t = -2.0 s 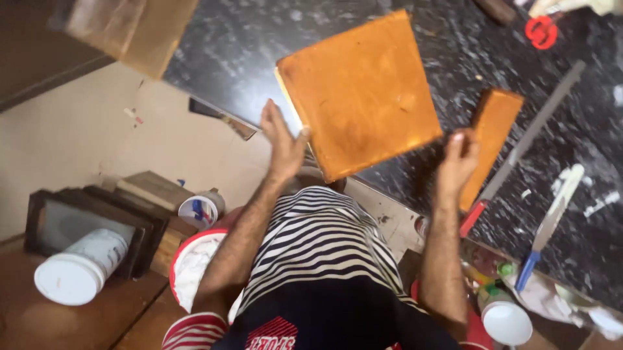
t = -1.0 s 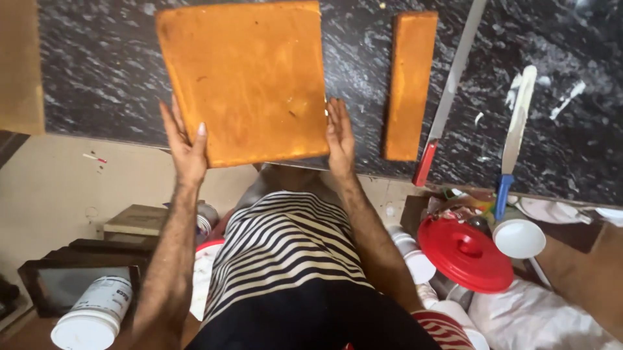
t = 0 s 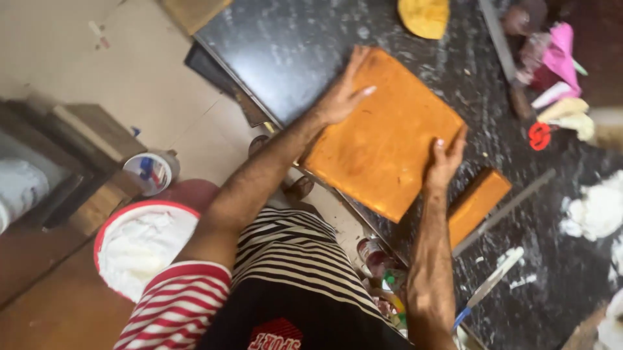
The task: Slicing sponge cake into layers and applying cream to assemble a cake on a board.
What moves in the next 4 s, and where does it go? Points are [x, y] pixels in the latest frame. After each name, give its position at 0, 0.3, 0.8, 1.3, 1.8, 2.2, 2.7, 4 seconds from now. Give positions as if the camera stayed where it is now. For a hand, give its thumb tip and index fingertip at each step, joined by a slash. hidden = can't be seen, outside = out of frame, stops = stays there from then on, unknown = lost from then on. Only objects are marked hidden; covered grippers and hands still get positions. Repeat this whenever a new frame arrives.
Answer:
square sponge cake stack on gold board: [385, 134] [381, 124] [396, 128] [396, 128] [396, 128] [392, 126] [390, 124] [405, 111]
rectangular sponge cake strip: [474, 209] [474, 209] [471, 208] [485, 202] [474, 202] stops
left hand: [372, 90]/[356, 45] [367, 78]/[363, 38] [389, 125]/[410, 89] [428, 116]/[452, 76] [408, 135]/[411, 91] [323, 173]/[311, 102] [321, 169]/[327, 109] [362, 78]/[358, 46]
right hand: [438, 139]/[465, 124] [400, 131]/[434, 114] [495, 173]/[520, 166] [497, 223]/[511, 213] [459, 197]/[468, 178] [434, 174]/[451, 149] [431, 164]/[449, 148] [376, 101]/[415, 72]

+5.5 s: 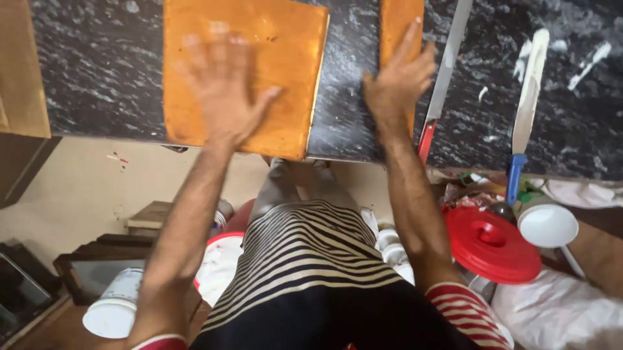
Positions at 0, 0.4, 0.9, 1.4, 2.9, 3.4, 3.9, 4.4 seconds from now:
square sponge cake stack on gold board: [248, 76] [206, 82] [187, 121] [187, 121] [187, 121] [187, 121] [187, 121] [357, 61]
rectangular sponge cake strip: [399, 49] [425, 58] [378, 102] outside [116, 210] hidden hidden hidden
brown baking paper sheet: [19, 70] [19, 70] [13, 43] outside [129, 195] hidden hidden hidden
long red-handled serrated knife: [444, 73] [444, 73] [444, 73] [444, 73] [444, 73] [444, 73] [444, 73] [539, 71]
left hand: [272, 83]/[220, 40] [260, 94]/[234, 46] outside outside [81, 217]/[92, 204] [112, 127]/[100, 122] [73, 145]/[54, 125] [308, 64]/outside
right hand: [372, 66]/[432, 24] [395, 70]/[450, 36] [361, 84]/[369, 73] outside [103, 235]/[99, 211] [190, 256]/[191, 233] [221, 238]/[231, 211] [483, 150]/[517, 142]

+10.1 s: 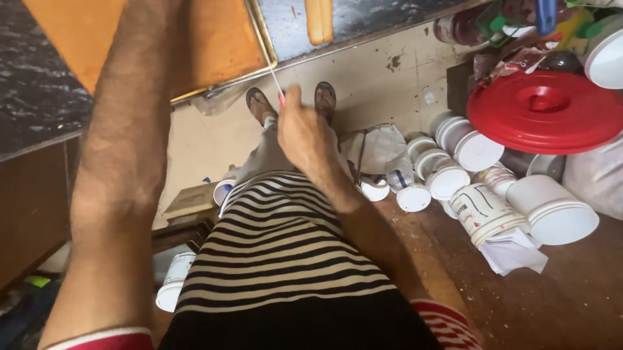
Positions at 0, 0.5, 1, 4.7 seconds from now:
long red-handled serrated knife: [263, 44] [269, 43] [381, 15] [318, 88]
right hand: [280, 107]/[291, 100] [285, 112]/[294, 105] [332, 88]/[364, 64] [315, 131]/[327, 127]

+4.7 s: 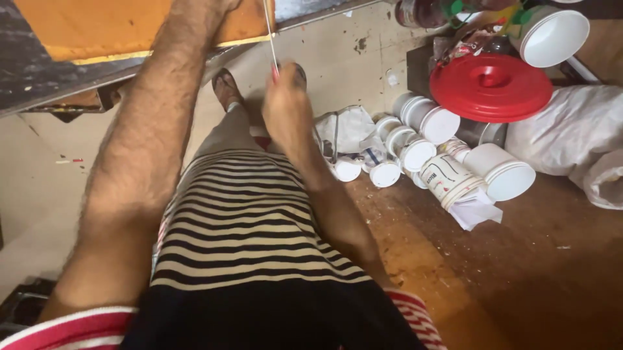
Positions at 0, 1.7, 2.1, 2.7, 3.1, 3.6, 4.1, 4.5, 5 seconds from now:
square sponge cake stack on gold board: hidden hidden outside [18, 5] [18, 5] [18, 5] outside outside outside
long red-handled serrated knife: [270, 31] [267, 24] [281, 18] outside outside outside outside stops
right hand: [269, 81]/[282, 78] [266, 84]/[276, 79] [283, 93]/[293, 86] [285, 98]/[295, 90] [291, 109]/[298, 107] [279, 44]/[289, 20] [261, 28]/[239, 27] [272, 50]/[267, 45] outside

